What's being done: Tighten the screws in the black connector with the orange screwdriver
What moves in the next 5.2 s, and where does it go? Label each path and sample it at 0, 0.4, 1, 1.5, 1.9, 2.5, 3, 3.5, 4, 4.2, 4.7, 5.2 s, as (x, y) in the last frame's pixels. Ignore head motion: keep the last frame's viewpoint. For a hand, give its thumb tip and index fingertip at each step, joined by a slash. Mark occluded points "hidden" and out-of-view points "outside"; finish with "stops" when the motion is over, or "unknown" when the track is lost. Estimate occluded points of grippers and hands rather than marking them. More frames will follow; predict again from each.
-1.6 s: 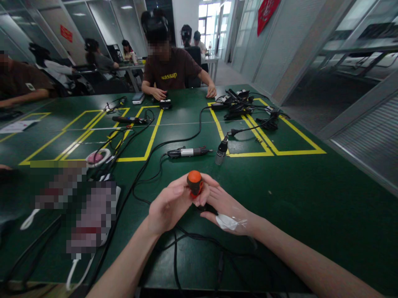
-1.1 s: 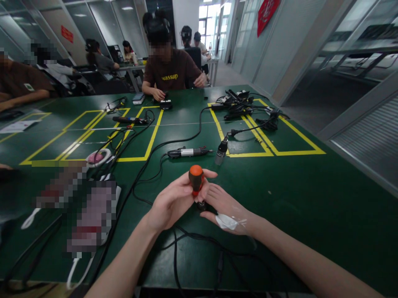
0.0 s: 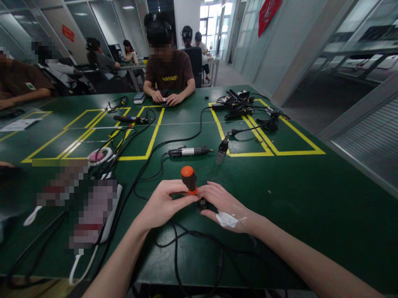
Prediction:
orange and black screwdriver: (190, 181) (193, 178) (196, 176) (190, 175) (190, 179) (187, 176) (195, 175) (194, 174) (190, 174) (191, 178) (191, 173) (193, 175)
left hand: (200, 197)/(201, 199) (207, 198)/(192, 197) (202, 194)/(200, 196) (201, 195)/(199, 190) (207, 198)/(198, 193) (205, 197)/(197, 191) (205, 195)/(197, 192) (201, 194)/(198, 194) (200, 194)/(199, 193) (204, 196)/(197, 194) (201, 194)/(198, 196) (201, 193)/(199, 199)

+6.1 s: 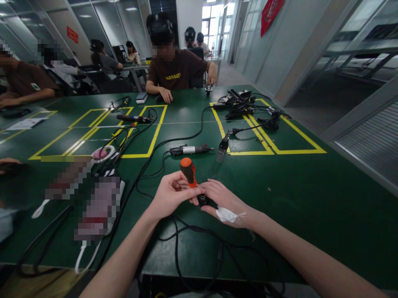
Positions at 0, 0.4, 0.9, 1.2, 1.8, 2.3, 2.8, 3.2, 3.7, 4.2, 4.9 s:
orange and black screwdriver: (189, 173) (194, 172) (192, 171) (185, 170) (193, 171) (185, 170) (191, 169) (185, 171) (185, 173) (188, 171) (196, 168)
left hand: (206, 192)/(199, 190) (204, 190)/(199, 189) (202, 190)/(199, 190) (200, 191)/(197, 184) (202, 189)/(200, 190) (200, 190)/(197, 185) (201, 190)/(200, 188) (203, 191)/(196, 185) (203, 191)/(196, 186) (202, 191)/(197, 188) (201, 185)/(201, 187)

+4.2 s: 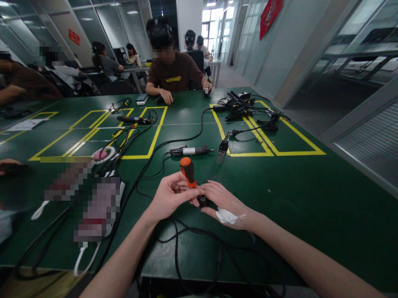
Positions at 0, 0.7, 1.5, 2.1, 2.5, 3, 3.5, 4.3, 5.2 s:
orange and black screwdriver: (188, 172) (196, 169) (185, 170) (193, 169) (198, 170) (190, 174) (193, 173) (187, 170) (190, 170)
left hand: (202, 193)/(197, 189) (201, 186)/(201, 189) (199, 188)/(200, 187) (200, 186)/(201, 191) (200, 187)/(200, 190) (203, 193)/(196, 186) (202, 193)/(194, 187) (191, 186)/(194, 177) (182, 178)/(190, 175)

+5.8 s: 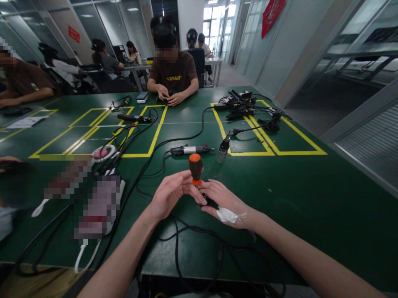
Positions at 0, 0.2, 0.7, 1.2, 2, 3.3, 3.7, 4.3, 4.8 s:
left hand: (185, 177)/(202, 175) (191, 180)/(196, 181) (193, 184)/(195, 179) (191, 184)/(195, 176) (188, 179)/(197, 180) stops

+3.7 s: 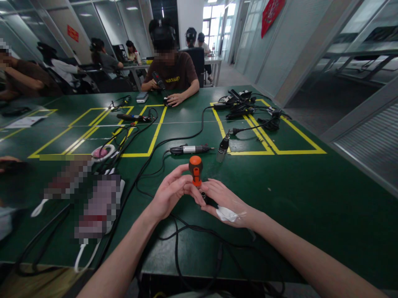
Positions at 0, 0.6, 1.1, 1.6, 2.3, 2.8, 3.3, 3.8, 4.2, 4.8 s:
left hand: (187, 179)/(197, 171) (186, 180)/(200, 172) (186, 179)/(200, 169) (183, 176)/(198, 170) (192, 177)/(201, 179) (194, 181)/(201, 182) (194, 181)/(202, 182) (192, 180)/(202, 178) (193, 183)/(193, 175) (189, 180)/(193, 174)

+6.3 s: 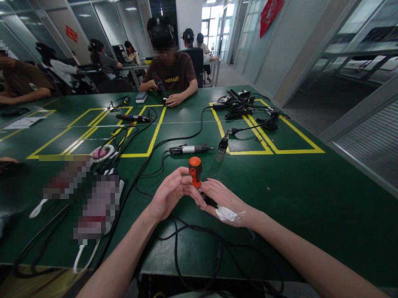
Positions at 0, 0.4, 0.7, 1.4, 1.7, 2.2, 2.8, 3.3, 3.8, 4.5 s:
left hand: (182, 176)/(195, 179) (181, 177)/(199, 180) (184, 178)/(195, 173) (193, 178)/(203, 179) stops

